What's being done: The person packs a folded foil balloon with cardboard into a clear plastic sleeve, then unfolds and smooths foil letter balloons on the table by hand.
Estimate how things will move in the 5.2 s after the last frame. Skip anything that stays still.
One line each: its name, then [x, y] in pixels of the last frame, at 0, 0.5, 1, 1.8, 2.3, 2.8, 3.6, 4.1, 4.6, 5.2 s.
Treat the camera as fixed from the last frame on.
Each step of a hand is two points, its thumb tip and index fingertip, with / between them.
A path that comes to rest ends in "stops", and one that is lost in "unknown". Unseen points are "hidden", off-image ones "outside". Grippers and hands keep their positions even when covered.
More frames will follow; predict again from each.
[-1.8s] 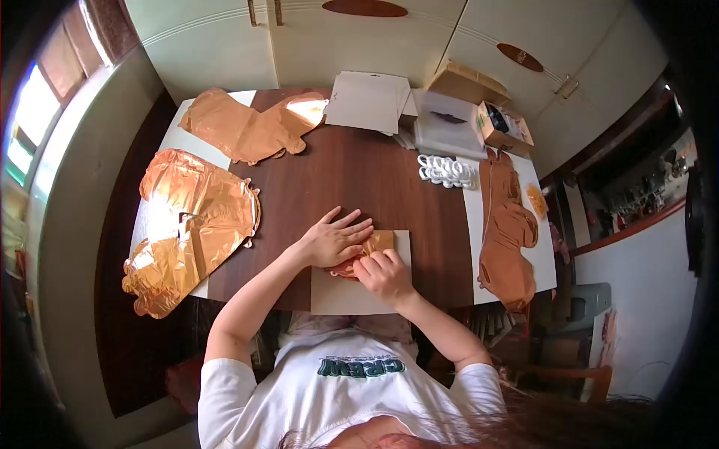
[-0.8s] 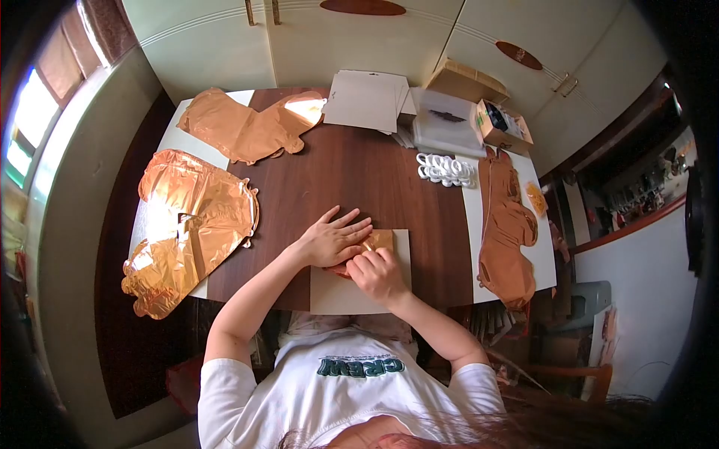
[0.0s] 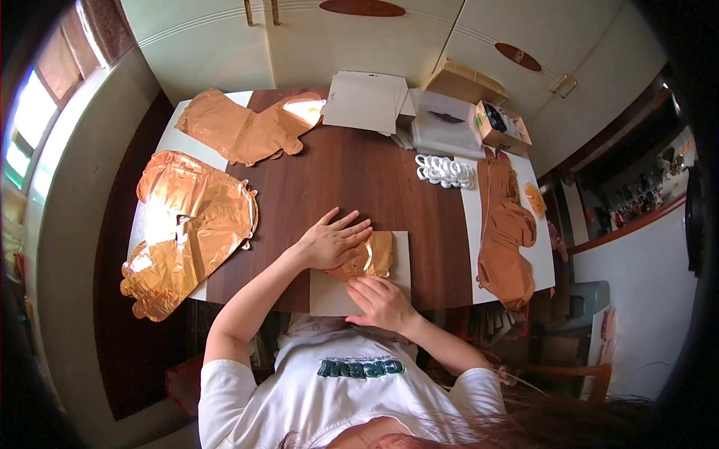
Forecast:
folded gold foil balloon: [362, 255] [365, 256] [362, 252] [358, 252] [353, 256] [363, 257] [354, 256] [362, 265] [370, 267] [365, 276]
cardboard backing card with FALL print: [355, 282] [355, 282] [355, 282] [355, 282] [355, 282] [355, 282] [355, 282] [355, 282] [357, 293] [433, 309]
left hand: [357, 252]/[368, 228] [360, 260]/[375, 239] [363, 279]/[377, 259] [361, 303]/[375, 272] [342, 303]/[341, 269] [370, 257]/[365, 224] [332, 259]/[315, 228] [358, 263]/[364, 231] [367, 267]/[377, 240] [370, 270]/[377, 242]
right hand: [350, 315]/[352, 290] [351, 313]/[356, 294] [357, 309]/[360, 297] [369, 265]/[374, 233] [367, 272]/[372, 232] [369, 273]/[374, 233] [367, 273]/[378, 231] [365, 283]/[376, 239] [363, 327]/[359, 303] [474, 319]/[470, 312]

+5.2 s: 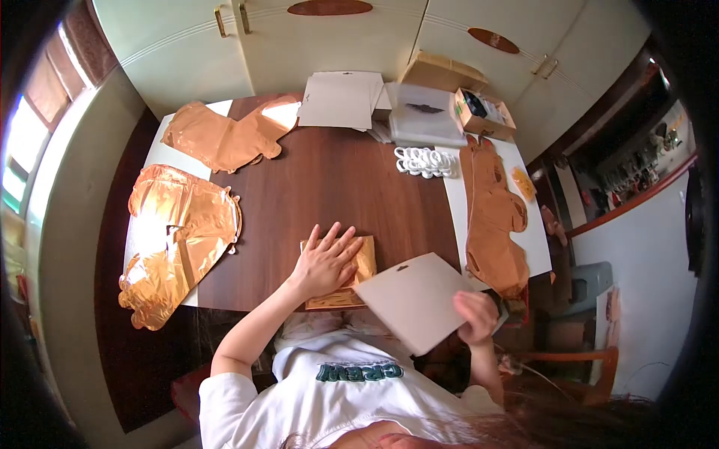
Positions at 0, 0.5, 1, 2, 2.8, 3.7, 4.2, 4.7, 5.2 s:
folded gold foil balloon: [348, 273] [342, 272] [328, 298] [323, 272] [345, 270] stops
cardboard backing card with FALL print: [418, 302] [464, 229] [443, 213] [356, 251] [350, 268] stops
left hand: [353, 267]/[358, 238] [359, 304]/[357, 265] [322, 321]/[334, 301] [299, 272]/[318, 268] [324, 269]/[343, 266] [327, 267]/[345, 266] [309, 269]/[312, 250] [363, 292]/[354, 253] [354, 303]/[349, 252]
right hand: [461, 310]/[455, 303] [487, 261]/[482, 253] [469, 246]/[476, 225] [383, 283]/[385, 268] [375, 274]/[367, 239] [381, 290]/[364, 234] [386, 293]/[367, 234] unknown

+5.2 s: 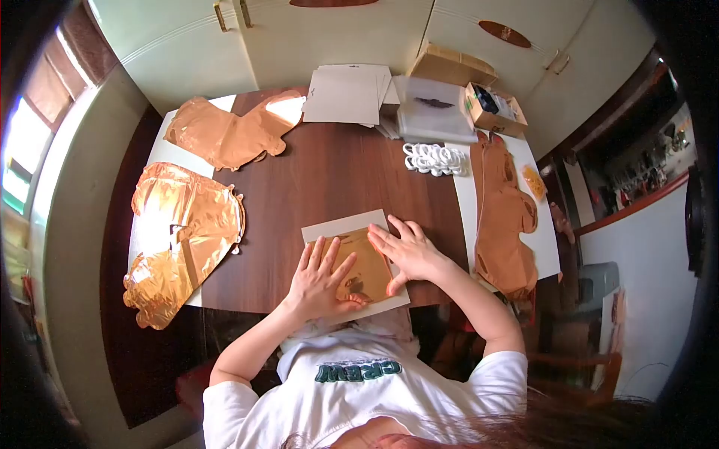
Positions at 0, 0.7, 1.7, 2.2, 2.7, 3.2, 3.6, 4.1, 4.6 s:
folded gold foil balloon: [355, 271] [356, 269] [354, 272] [354, 272] [331, 287] [322, 300] [318, 303] [318, 303] [308, 300]
cardboard backing card with FALL print: [356, 267] [356, 266] [355, 268] [355, 269] [335, 283] [324, 296] [321, 297] [321, 297] [310, 294]
clear plastic sleeve: hidden hidden hidden hidden hidden hidden [431, 108] [434, 108] [398, 179]
right hand: [393, 294]/[373, 233] [396, 296]/[374, 232] [386, 280]/[371, 232] [397, 298]/[372, 232] [380, 307]/[345, 247] [375, 184]/[369, 164] [427, 127]/[434, 113] [437, 109]/[439, 110] [401, 174]/[399, 168]

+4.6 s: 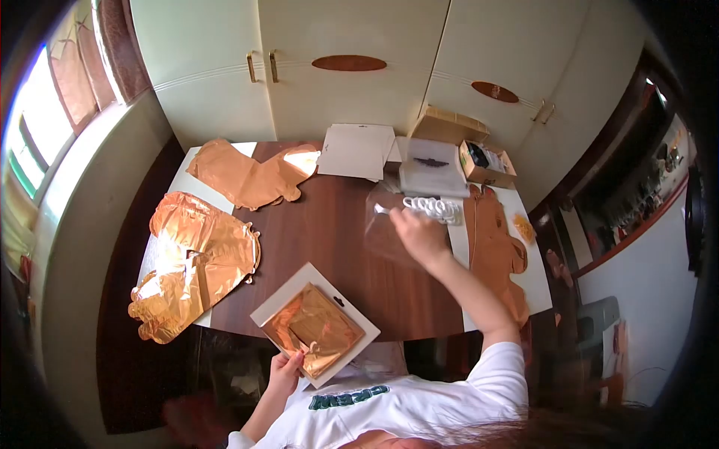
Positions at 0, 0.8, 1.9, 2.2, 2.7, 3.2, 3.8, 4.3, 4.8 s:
folded gold foil balloon: [313, 330] [305, 318] [315, 326] [312, 324] [314, 323] [317, 324] [319, 329] [328, 318] [334, 315]
cardboard backing card with FALL print: [316, 324] [305, 313] [315, 321] [312, 319] [317, 319] [319, 319] [321, 325] [327, 314] [333, 311]
clear plastic sleeve: [398, 224] [361, 263] [351, 264] [343, 271] [341, 278] [331, 291] [332, 301] [330, 305] [334, 307]
left hand: [296, 352]/[303, 356] [302, 345]/[309, 347] [312, 347]/[320, 349] [313, 348]/[318, 346] [314, 348]/[321, 345] [315, 350]/[321, 347] [308, 360]/[309, 361] [317, 355]/[318, 355] [312, 354]/[324, 349]
right hand: [401, 220]/[399, 215] [346, 283]/[346, 274] [324, 294]/[322, 288] [328, 299]/[328, 296] [322, 307]/[324, 306] [313, 325]/[314, 323] [317, 333]/[317, 331] [314, 342]/[318, 341] [327, 352]/[319, 339]

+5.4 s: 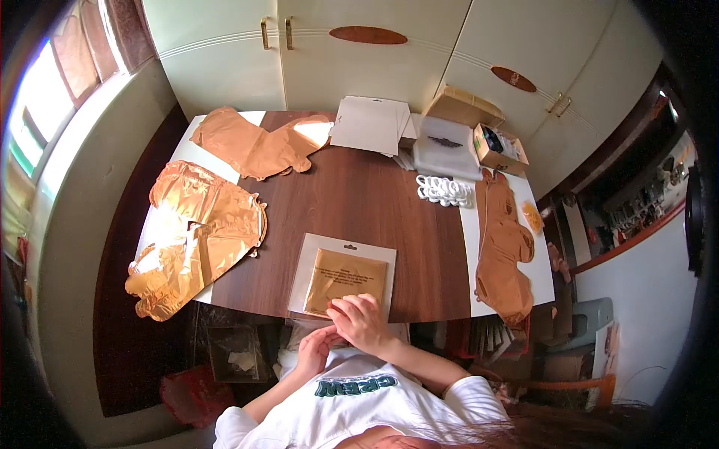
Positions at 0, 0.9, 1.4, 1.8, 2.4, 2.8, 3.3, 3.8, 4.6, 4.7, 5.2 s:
folded gold foil balloon: [346, 285] [353, 279] [360, 271] [359, 266] [357, 263] [358, 265] [356, 265] [346, 269] stops
cardboard backing card with FALL print: [344, 281] [350, 276] [356, 269] [356, 266] [355, 262] [356, 264] [352, 263] [341, 266] stops
clear plastic sleeve: [344, 284] [350, 280] [358, 281] [359, 277] [354, 277] [355, 277] [352, 271] [343, 273] stops
left hand: [321, 333]/[338, 327] [318, 313]/[323, 299] [313, 293]/[323, 277] [311, 282]/[320, 267] [315, 284]/[326, 267] [318, 294]/[329, 272] [320, 302]/[325, 279] [316, 310]/[321, 292] [321, 308]/[320, 298] stops
right hand: [336, 322]/[330, 310] [368, 314]/[362, 304] [452, 191]/[452, 187] [447, 192]/[449, 189] [369, 298]/[366, 290] [345, 330]/[353, 293] [339, 333]/[344, 286] [387, 284]/[383, 267] [400, 160]/[400, 161] [401, 158]/[401, 160] [403, 202]/[404, 200]

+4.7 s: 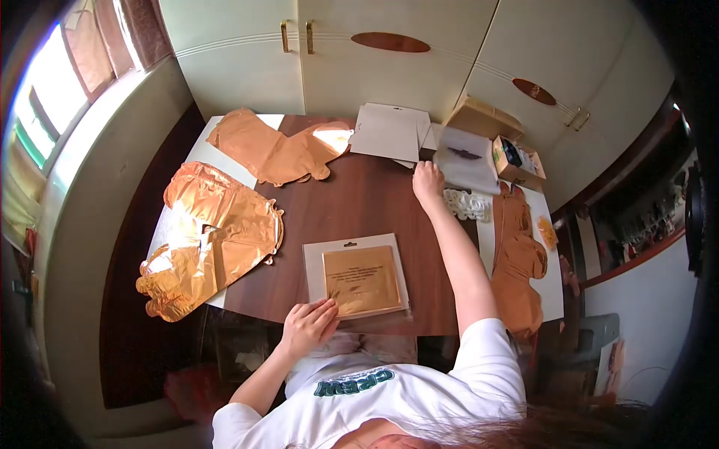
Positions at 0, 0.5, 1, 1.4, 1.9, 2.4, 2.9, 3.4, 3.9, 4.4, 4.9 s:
thin translucent straw: hidden [410, 204] [406, 328] [408, 314] [403, 283] [403, 280] [402, 275] [404, 274] [405, 280] [406, 281] hidden
left hand: [334, 318]/[335, 309] [335, 316]/[339, 308] [365, 313]/[372, 277] [365, 313]/[372, 277] [365, 311]/[374, 279] [365, 314]/[373, 278] [365, 311]/[374, 277] [358, 289]/[375, 268] stops
right hand: [420, 170]/[420, 171] [421, 215]/[422, 212] [411, 352]/[407, 345] [408, 338]/[407, 330] [407, 313]/[403, 304] [405, 312]/[405, 307] [407, 310]/[404, 305] [393, 312]/[389, 305] [319, 322]/[323, 318] [322, 325]/[328, 322] [320, 320]/[324, 318]

